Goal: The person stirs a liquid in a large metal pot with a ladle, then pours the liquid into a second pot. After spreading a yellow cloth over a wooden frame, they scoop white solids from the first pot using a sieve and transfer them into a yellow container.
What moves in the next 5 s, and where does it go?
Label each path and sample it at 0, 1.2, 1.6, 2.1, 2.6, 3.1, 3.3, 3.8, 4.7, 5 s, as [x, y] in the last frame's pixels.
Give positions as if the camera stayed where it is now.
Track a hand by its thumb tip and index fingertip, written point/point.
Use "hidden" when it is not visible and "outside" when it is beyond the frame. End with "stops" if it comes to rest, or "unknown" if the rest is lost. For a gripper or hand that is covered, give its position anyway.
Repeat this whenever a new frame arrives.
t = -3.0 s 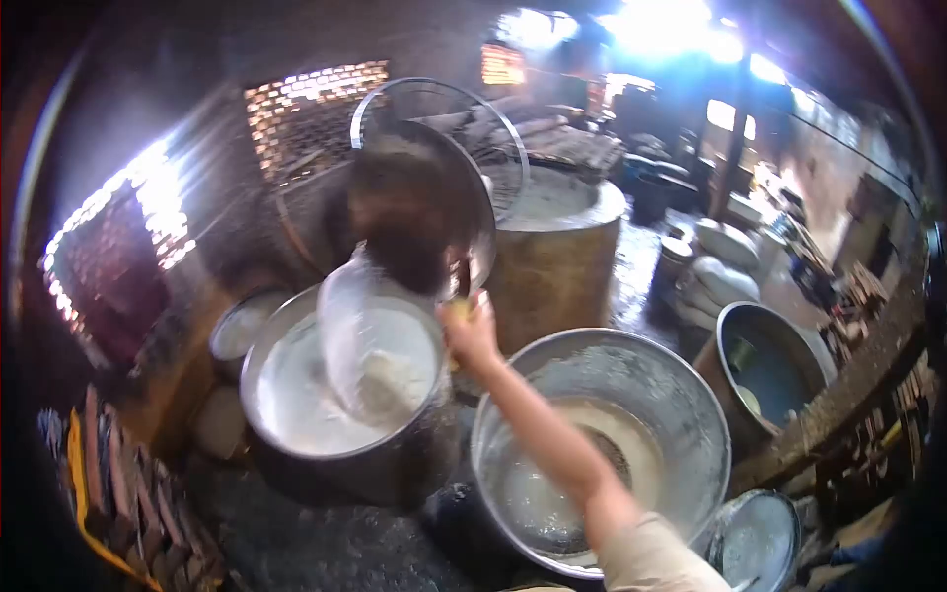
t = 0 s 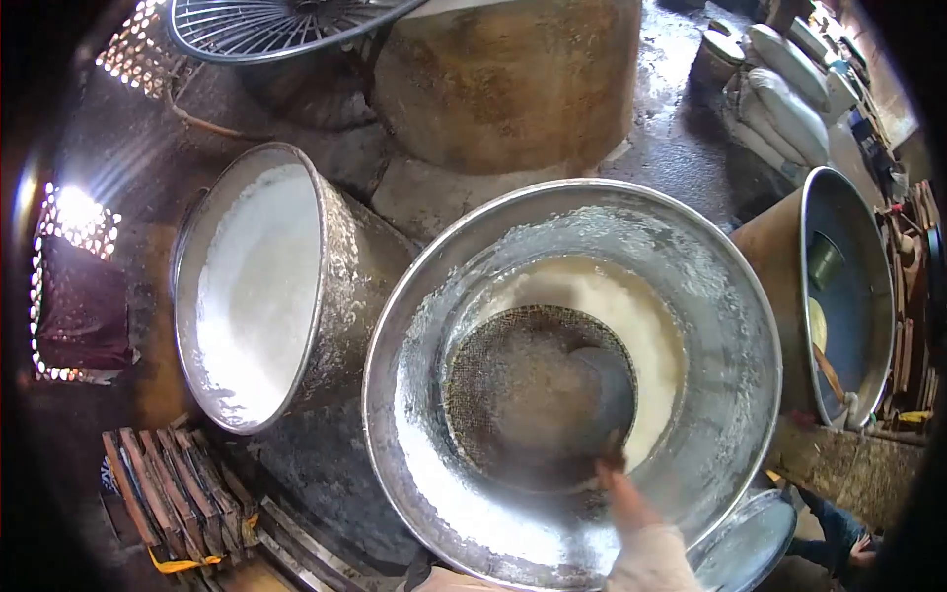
metal ladle with wooden handle: [580, 403] [169, 294] [142, 302] [204, 347] [267, 383] [324, 409] [211, 367] [243, 511] [390, 519] [390, 519]
left hand: outside/[363, 590] [366, 578]/[373, 574] [335, 553]/[339, 548] unknown
right hand: [602, 446]/[604, 445] [207, 366]/[207, 353] [248, 463]/[255, 456] unknown

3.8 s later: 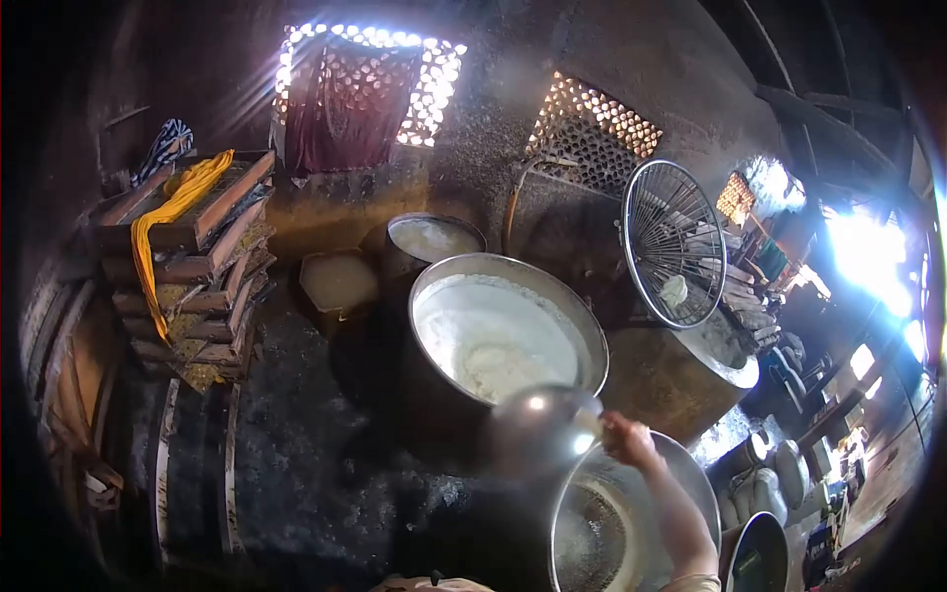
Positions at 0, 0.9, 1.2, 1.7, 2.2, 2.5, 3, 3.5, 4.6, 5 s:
metal ladle with wooden handle: [542, 429] [570, 510] [570, 510] [570, 510] [570, 510] [570, 510] [570, 510] [550, 512] outside [594, 569]
round woven sieve: [587, 536] [587, 536] [556, 548] [550, 553] [605, 531] [651, 553] outside outside stops
left hand: [324, 579]/[328, 578] [435, 527]/[434, 527] [444, 534]/[438, 537] [461, 518]/[456, 518] [549, 477]/[548, 475] [568, 488]/[570, 481] [575, 514]/[581, 505] [557, 476]/[559, 468] [597, 457]/[580, 458] [595, 456]/[578, 458]
right hand: [610, 435]/[608, 416] [622, 527]/[625, 524] outside outside [643, 549]/[644, 545] outside outside [575, 502]/[577, 486] [578, 581]/[575, 583] [586, 552]/[582, 552]

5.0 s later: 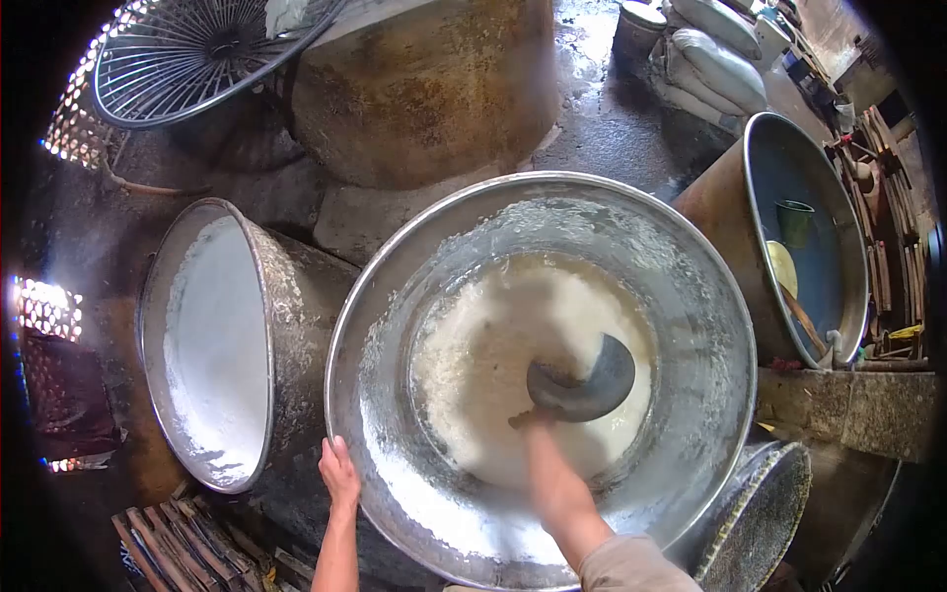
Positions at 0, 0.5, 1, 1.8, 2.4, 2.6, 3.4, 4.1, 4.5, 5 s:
metal ladle with wooden handle: [580, 382] [550, 313] [585, 312] [490, 353] [481, 345] [542, 340] [487, 431] [535, 392] [540, 412] [533, 468]
right hand: [539, 400]/[536, 401] [524, 350]/[525, 351] [564, 346]/[579, 361] [503, 401]/[507, 397] [490, 407]/[510, 395] [572, 402]/[582, 389] [528, 452]/[530, 439] [585, 427]/[586, 405] [590, 402]/[585, 395] [573, 468]/[574, 458]

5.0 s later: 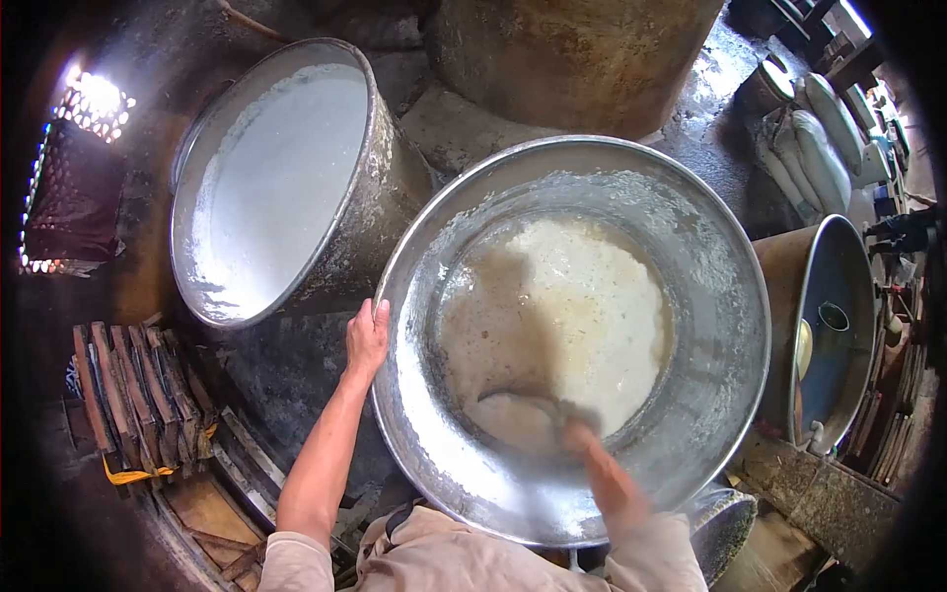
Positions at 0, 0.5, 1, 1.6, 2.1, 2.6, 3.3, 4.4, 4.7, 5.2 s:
metal ladle with wooden handle: [521, 417] [584, 390] [594, 378] [604, 426] [553, 395] [603, 373] [630, 371] [649, 327] [635, 379] [337, 383]
left hand: [385, 299]/[379, 306] [385, 300]/[380, 306] [386, 297]/[380, 305] [385, 302]/[380, 308] [387, 302]/[380, 305] [395, 301]/[386, 307] [391, 303]/[382, 307] [382, 303]/[378, 308] [366, 340]/[367, 334] [301, 448]/[304, 440]
right hand: [562, 431]/[566, 422] [629, 430]/[637, 403] [641, 360]/[636, 354] [641, 449]/[644, 434] [522, 429]/[520, 433] [570, 388]/[567, 389] [616, 417]/[597, 419] [652, 333]/[647, 332] [655, 377]/[654, 377] [450, 476]/[443, 454]

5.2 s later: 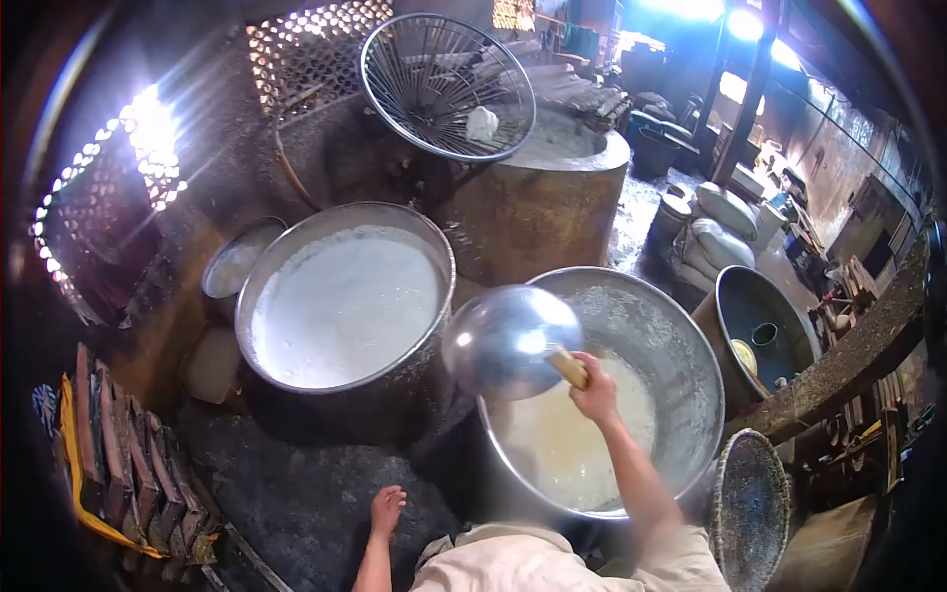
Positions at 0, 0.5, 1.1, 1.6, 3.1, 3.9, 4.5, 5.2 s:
metal ladle with wooden handle: [512, 343] [475, 423] [497, 419] [499, 416] [512, 397] [449, 443] hidden hidden
round woven sieve: [750, 511] [750, 511] [747, 516] [690, 456] [577, 417] [489, 464] hidden hidden
wooden frame with wire grid: [80, 437] [80, 437] [80, 437] [80, 437] [80, 437] [80, 437] [79, 456] [123, 530]
yellow cloth: [71, 459] [71, 459] [71, 459] [71, 459] [71, 459] [71, 459] [71, 459] [107, 521]
left hand: [401, 491]/[401, 486] [348, 510]/[349, 505] [449, 450]/[453, 446] [497, 426]/[493, 405] [505, 419]/[494, 399] [277, 541]/[273, 534] [83, 475]/[96, 493] unknown
right hand: [578, 384]/[578, 353] [488, 422]/[482, 417] [732, 528]/[718, 532] [670, 532]/[686, 524] [631, 441]/[630, 441] [342, 482]/[333, 474] [186, 462]/[182, 460] [87, 400]/[90, 412]

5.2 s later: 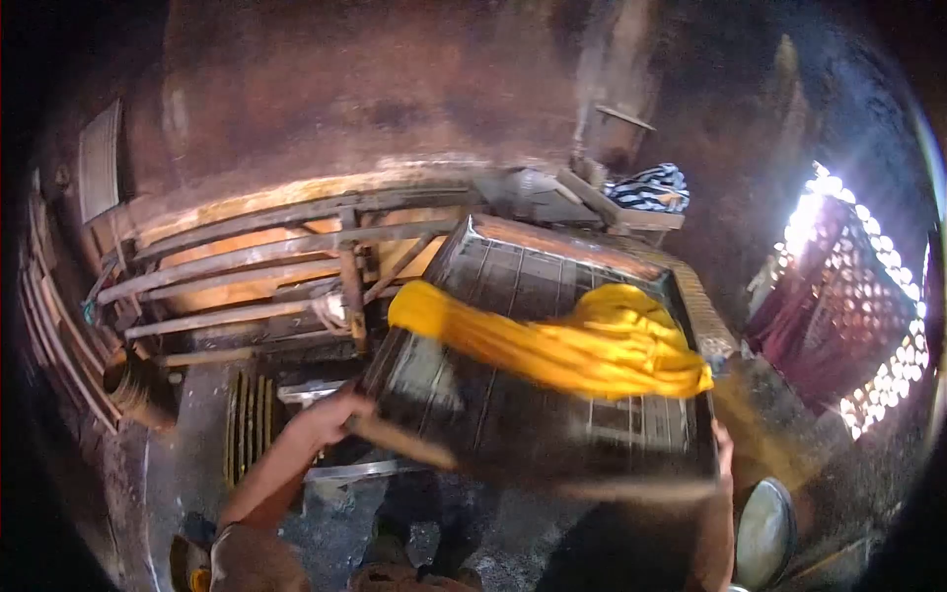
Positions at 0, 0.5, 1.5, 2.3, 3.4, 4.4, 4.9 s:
wooden frame with wire grid: [540, 355] [382, 413] [341, 402] [320, 489] stops
yellow cloth: [555, 348] [409, 424] [368, 431] [354, 423] [353, 478] [192, 560] [160, 534]
left hand: [380, 389]/[390, 380] [288, 429]/[292, 424] [301, 446]/[297, 438] [286, 445]/[290, 446] [146, 450]/[154, 451] unknown
right hand: [719, 420]/[702, 411] [533, 410]/[542, 399] [454, 435]/[453, 428] [400, 440]/[407, 429] [603, 375]/[586, 345] outside outside

